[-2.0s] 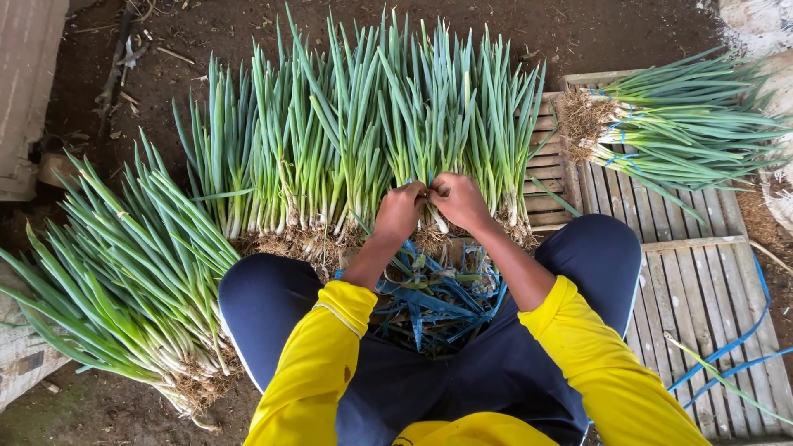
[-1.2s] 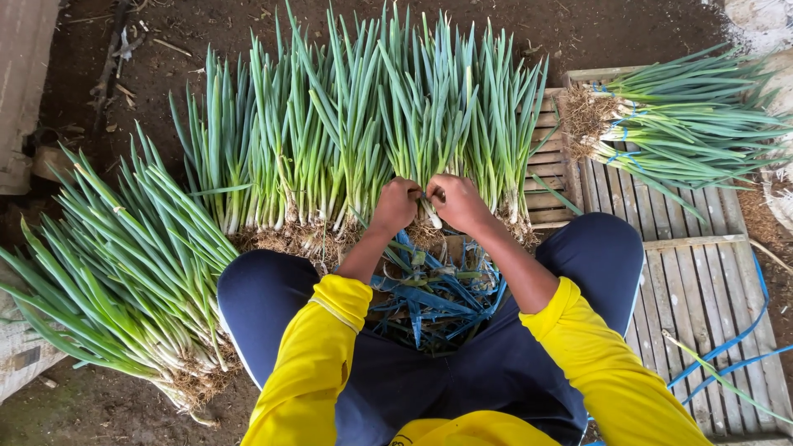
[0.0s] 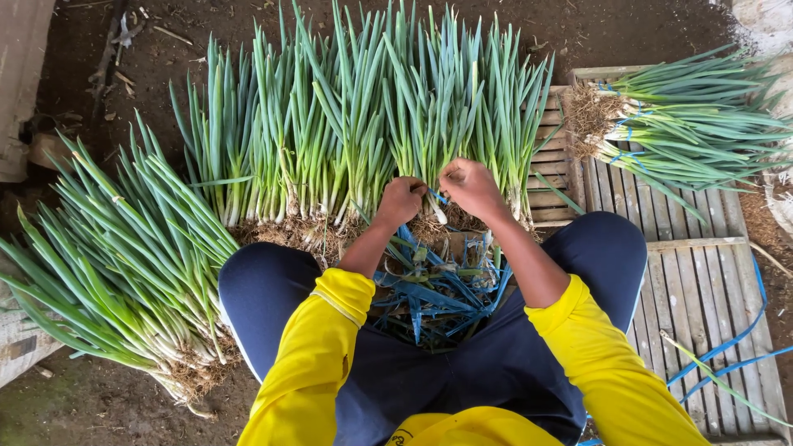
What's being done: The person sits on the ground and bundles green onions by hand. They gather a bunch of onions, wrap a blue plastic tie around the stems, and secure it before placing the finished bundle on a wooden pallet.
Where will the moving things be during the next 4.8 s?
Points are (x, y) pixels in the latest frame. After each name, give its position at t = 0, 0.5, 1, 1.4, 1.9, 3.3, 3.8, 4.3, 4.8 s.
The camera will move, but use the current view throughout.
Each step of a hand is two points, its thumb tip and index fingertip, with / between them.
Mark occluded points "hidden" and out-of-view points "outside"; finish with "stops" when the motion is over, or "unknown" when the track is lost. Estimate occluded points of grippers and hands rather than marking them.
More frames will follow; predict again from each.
blue plastic tie: (437, 196) (413, 196) (394, 197) (399, 197) stops
left hand: (422, 189)/(427, 189) (419, 195)/(424, 194) (411, 210)/(412, 210) (409, 213)/(410, 211) (405, 213)/(406, 217) (422, 206)/(424, 204) (421, 208)/(422, 206) (420, 210)/(421, 208) (421, 213)/(421, 213)
right hand: (440, 182)/(443, 180) (434, 205)/(430, 199) (431, 216)/(429, 215) (433, 216)/(434, 214) (426, 213)/(428, 208) (431, 210)/(430, 205) stops

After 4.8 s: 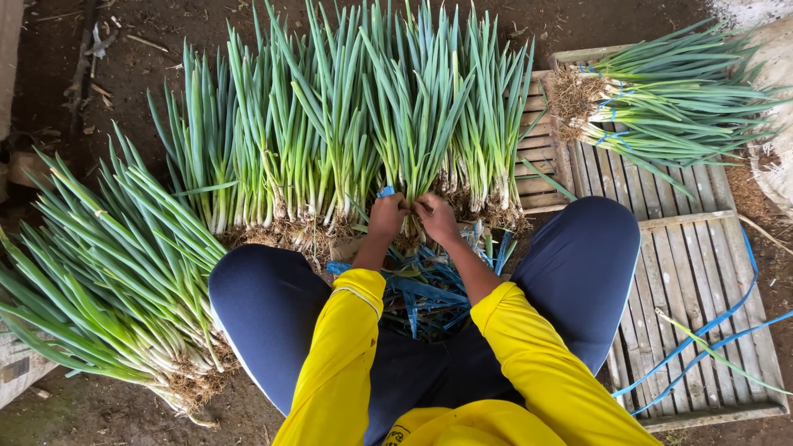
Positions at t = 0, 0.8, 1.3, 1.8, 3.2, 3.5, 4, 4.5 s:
blue plastic tie: (387, 192) (387, 192) (387, 192) (388, 193) (387, 192) (388, 191) (407, 209) (409, 208)
right hand: (417, 202)/(415, 200) (410, 211)/(409, 201) (412, 210)/(411, 204) (413, 211)/(412, 203) (414, 208)/(412, 203) (416, 210)/(417, 206) (420, 217)/(422, 214) (423, 215)/(424, 214)

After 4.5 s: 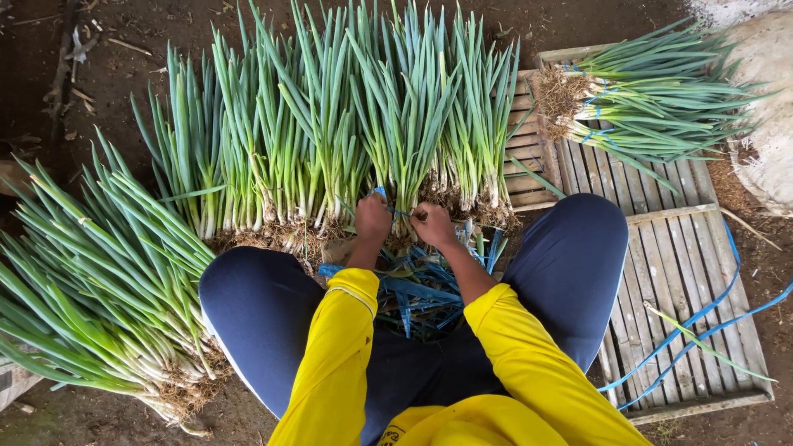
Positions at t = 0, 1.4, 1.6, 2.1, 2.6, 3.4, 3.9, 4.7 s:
bundle of green onions: (404, 128) (454, 111) (502, 106) (623, 146) (632, 179) stops
blue plastic tie: (398, 211) hidden hidden (541, 144) (581, 159) stops
left hand: (381, 206)/(382, 206) (416, 195)/(402, 167) (433, 190)/(429, 140) (439, 184)/(445, 164) (435, 175)/(438, 162) (419, 169)/(417, 157) (413, 176)/(413, 161) (414, 193)/(425, 179)
right hand: (412, 218)/(413, 216) (411, 183)/(423, 181) (423, 148)/(440, 158) (570, 131)/(569, 154) (549, 169)/(551, 178) (447, 228)/(453, 234) (449, 234)/(462, 226) (437, 206)/(436, 202)

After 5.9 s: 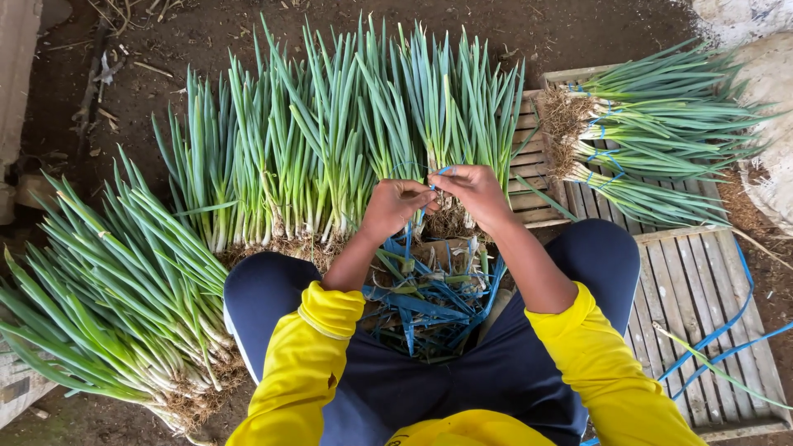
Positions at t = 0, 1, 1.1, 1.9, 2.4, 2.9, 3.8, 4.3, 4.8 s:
blue plastic tie: (436, 181) (456, 173) (445, 187) (430, 198) (438, 193) (442, 190) (427, 201) (426, 201) (431, 205)
left hand: (430, 194)/(436, 195) (431, 206)/(434, 202) (441, 210)/(436, 193) (433, 198)/(432, 195) (432, 208)/(434, 204) (432, 211)/(435, 206) (422, 200)/(425, 199) (425, 197)/(425, 196) (430, 201)/(432, 202)
right hand: (436, 183)/(432, 181) (462, 153)/(464, 153) (449, 167)/(450, 167) (431, 187)/(434, 185) (445, 171)/(447, 170) (450, 167)/(451, 168) (437, 193)/(438, 196) (434, 198)/(432, 196) (438, 185)/(437, 185)

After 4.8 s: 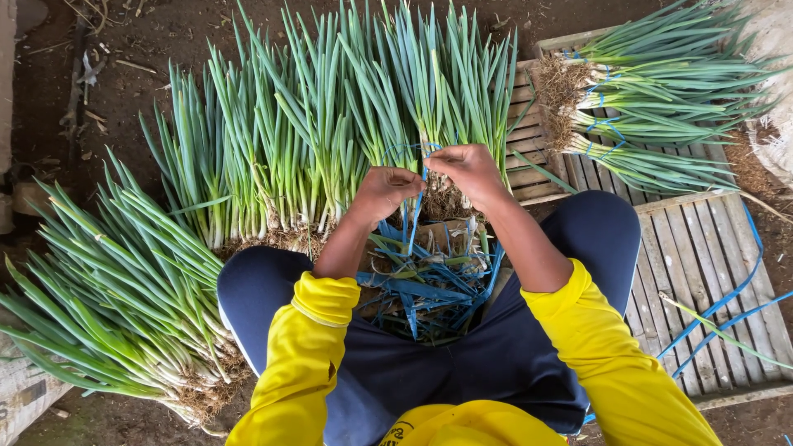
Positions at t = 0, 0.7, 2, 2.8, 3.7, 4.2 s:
blue plastic tie: (423, 186) (445, 176) (452, 166) (484, 164) (467, 184) (459, 192)
left hand: (422, 182)/(424, 182) (435, 200)/(437, 197) (435, 195)/(436, 190) (427, 214)/(427, 209) (412, 180)/(408, 175) (413, 173)/(416, 170)
right hand: (428, 164)/(428, 164) (473, 121)/(470, 118) (482, 104)/(467, 107) (552, 82)/(535, 82) (487, 185)/(497, 187) (452, 157)/(461, 157)

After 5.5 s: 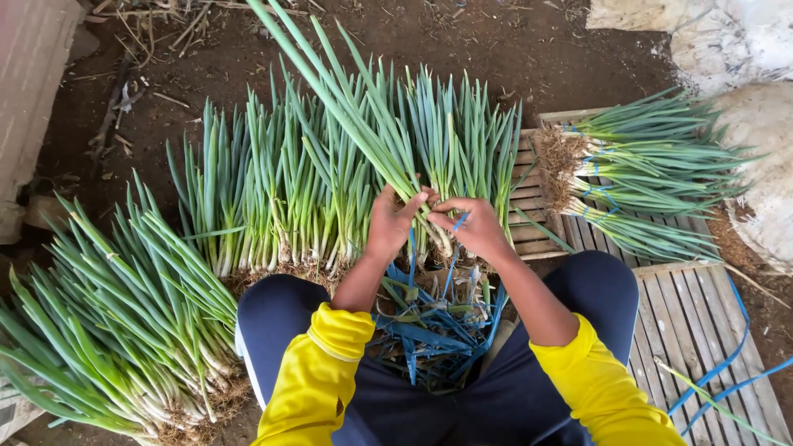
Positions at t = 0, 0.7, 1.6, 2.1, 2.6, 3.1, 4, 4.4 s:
blue plastic tie: (456, 242) (465, 231) (458, 247) (456, 239) (455, 236) (476, 232) (449, 267) (447, 288)
small bunch of green onions: (362, 126) (355, 141) (382, 134) (389, 145) (373, 150) (370, 144) (399, 146) (396, 147)
left hand: (421, 193)/(417, 177) (405, 189)/(404, 176) (409, 187)/(411, 168) (413, 198)/(410, 171) (413, 196)/(407, 167) (390, 184)/(386, 164) (393, 183)/(403, 164) (391, 184)/(394, 166)
right hand: (431, 216)/(432, 214) (440, 212)/(434, 210) (436, 210)/(430, 206) (430, 211)/(433, 207) (436, 206)/(438, 206) (436, 211)/(435, 209) (415, 261)/(410, 258) (417, 293)/(413, 294)

